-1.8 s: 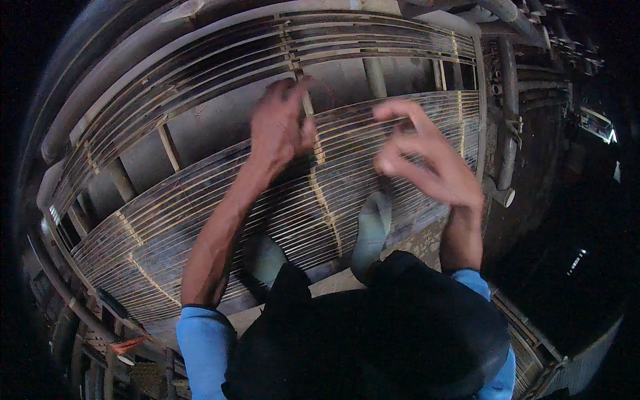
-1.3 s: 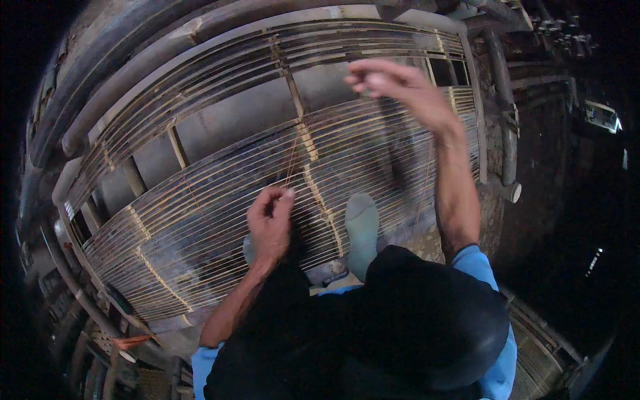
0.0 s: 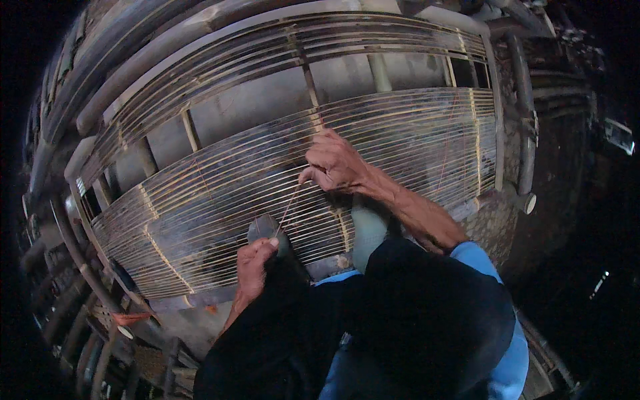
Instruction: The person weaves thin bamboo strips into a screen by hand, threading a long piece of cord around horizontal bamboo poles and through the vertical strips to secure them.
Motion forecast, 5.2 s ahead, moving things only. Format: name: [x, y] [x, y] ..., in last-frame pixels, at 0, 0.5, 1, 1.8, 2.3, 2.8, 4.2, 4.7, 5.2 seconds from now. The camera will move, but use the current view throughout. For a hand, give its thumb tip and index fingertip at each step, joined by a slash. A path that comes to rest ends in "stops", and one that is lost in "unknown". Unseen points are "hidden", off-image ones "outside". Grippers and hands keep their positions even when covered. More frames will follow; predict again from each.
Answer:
thin orange cord: [291, 202] [275, 211] stops
thin orange cord: [201, 175] [201, 175] [202, 165] [205, 171] [209, 176] [205, 166] [168, 350] [187, 271] [214, 344]
left hand: [270, 239]/[274, 254] [214, 317]/[208, 318] [190, 176]/[182, 172] [191, 174]/[186, 174] [187, 186]/[188, 190] [117, 176]/[117, 157] [165, 377]/[163, 369] outside [202, 376]/[209, 378]
right hand: [300, 181]/[318, 168] [230, 138]/[236, 128] [227, 139]/[244, 138] [232, 138]/[245, 136] [233, 138]/[241, 137] [223, 126]/[229, 117] [213, 136]/[215, 125] [203, 225]/[211, 209] [183, 152]/[184, 143]

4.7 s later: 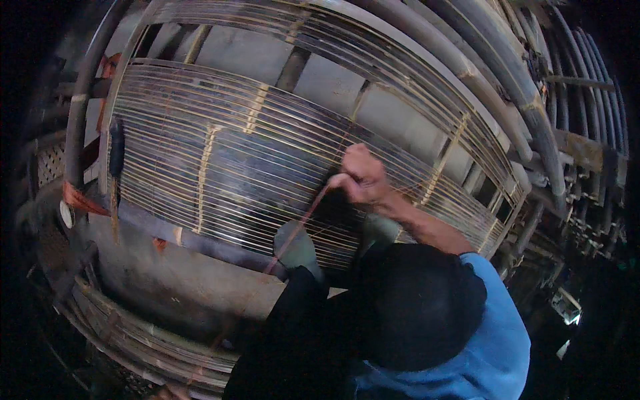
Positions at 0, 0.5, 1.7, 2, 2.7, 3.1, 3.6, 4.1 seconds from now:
thin orange cord: [298, 228] [183, 302] hidden hidden hidden hidden hidden hidden
thin orange cord: hidden hidden [187, 88] [187, 89] [178, 93] [158, 98] [155, 86] [194, 83]
left hand: outside [154, 335]/[157, 339] [184, 59]/[179, 65] [173, 85]/[166, 75] [155, 94]/[156, 95] [101, 111]/[105, 122] unknown
right hand: [313, 186]/[331, 180] [340, 108]/[341, 101] [314, 84]/[319, 78] [226, 70]/[241, 77] [222, 78]/[242, 85] [223, 78]/[241, 87] [223, 64]/[233, 60] [209, 57]/[218, 54]

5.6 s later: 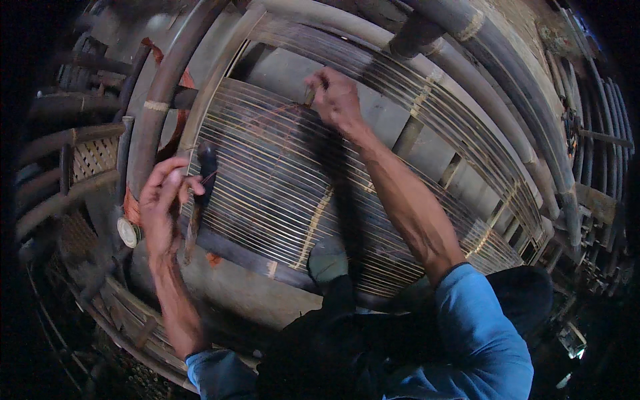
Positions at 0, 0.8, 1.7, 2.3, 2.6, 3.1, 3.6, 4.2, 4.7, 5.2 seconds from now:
thin orange cord: [265, 122] [245, 137] [276, 130] [254, 119] [247, 127] [271, 118] [289, 116] [285, 120] [256, 139] [288, 128]
long thin dark bamboo slat: [417, 118] [417, 118] [417, 118] [419, 109] [399, 131] [389, 142] [399, 155] stops
left hand: [171, 170]/[182, 157] [112, 254]/[107, 254] [247, 153]/[246, 162] [174, 124]/[180, 142] [158, 143]/[164, 160] [204, 83]/[214, 74] [299, 83]/[297, 76] [255, 113]/[242, 113] [123, 246]/[116, 250] [279, 119]/[272, 114]
right hand: [308, 88]/[311, 86] [314, 107]/[313, 101] [316, 109]/[316, 112] [403, 116]/[403, 97] [399, 133]/[392, 114] [362, 127]/[366, 121] [320, 93]/[321, 95] [332, 100]/[331, 99] [342, 112]/[348, 119] [330, 114]/[337, 117]

